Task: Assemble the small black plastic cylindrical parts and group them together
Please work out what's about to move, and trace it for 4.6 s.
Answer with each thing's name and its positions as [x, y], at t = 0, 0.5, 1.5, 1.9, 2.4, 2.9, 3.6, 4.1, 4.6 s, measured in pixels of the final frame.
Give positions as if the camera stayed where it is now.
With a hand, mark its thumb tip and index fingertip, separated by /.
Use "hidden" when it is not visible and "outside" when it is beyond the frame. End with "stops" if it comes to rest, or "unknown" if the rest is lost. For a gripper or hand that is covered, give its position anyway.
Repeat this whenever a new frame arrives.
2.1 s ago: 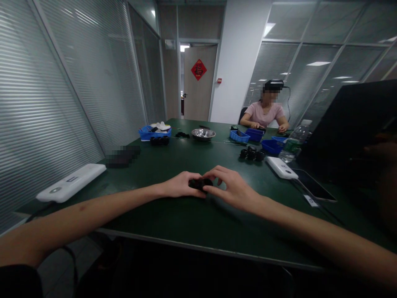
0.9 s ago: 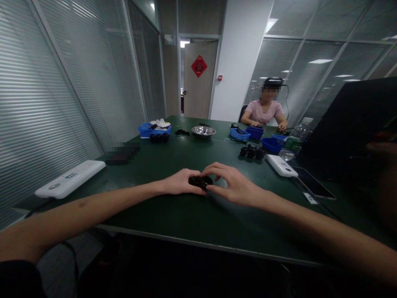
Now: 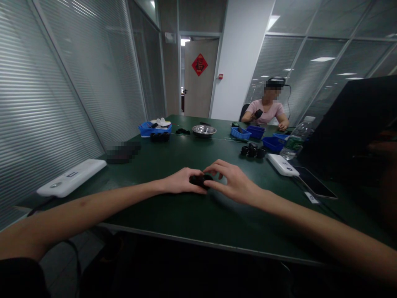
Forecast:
right hand: [208, 184]/[204, 176] [209, 185]/[203, 178] [209, 187]/[206, 173] [210, 186]/[205, 175] [208, 187]/[208, 184] [205, 189]/[206, 187] stops

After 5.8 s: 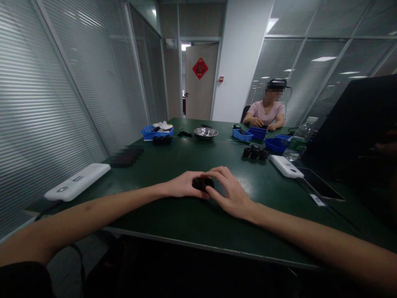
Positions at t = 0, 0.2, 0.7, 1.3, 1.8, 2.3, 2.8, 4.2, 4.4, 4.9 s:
right hand: [208, 188]/[203, 178] [209, 187]/[203, 178] [216, 189]/[204, 185] [212, 186]/[208, 180] [211, 189]/[207, 178] [212, 189]/[209, 176] [213, 191]/[208, 176] [209, 189]/[206, 177] [209, 190]/[203, 185] [214, 191]/[203, 184]

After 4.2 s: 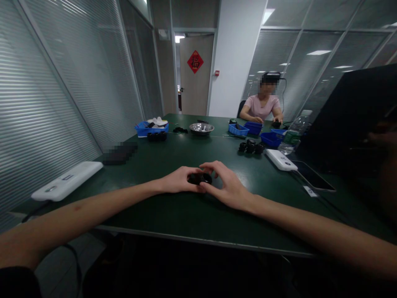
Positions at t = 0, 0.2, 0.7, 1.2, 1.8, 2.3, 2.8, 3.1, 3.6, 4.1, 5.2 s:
left hand: [204, 192]/[211, 178] [204, 193]/[208, 182] [205, 192]/[206, 183] stops
right hand: [204, 184]/[201, 172] [205, 185]/[198, 180] [210, 186]/[198, 179] [208, 183]/[202, 176] [210, 185]/[204, 177] [212, 186]/[204, 177] [213, 187]/[203, 177] [211, 186]/[205, 177] [211, 185]/[203, 179] [211, 185]/[204, 178] [209, 182]/[205, 175]

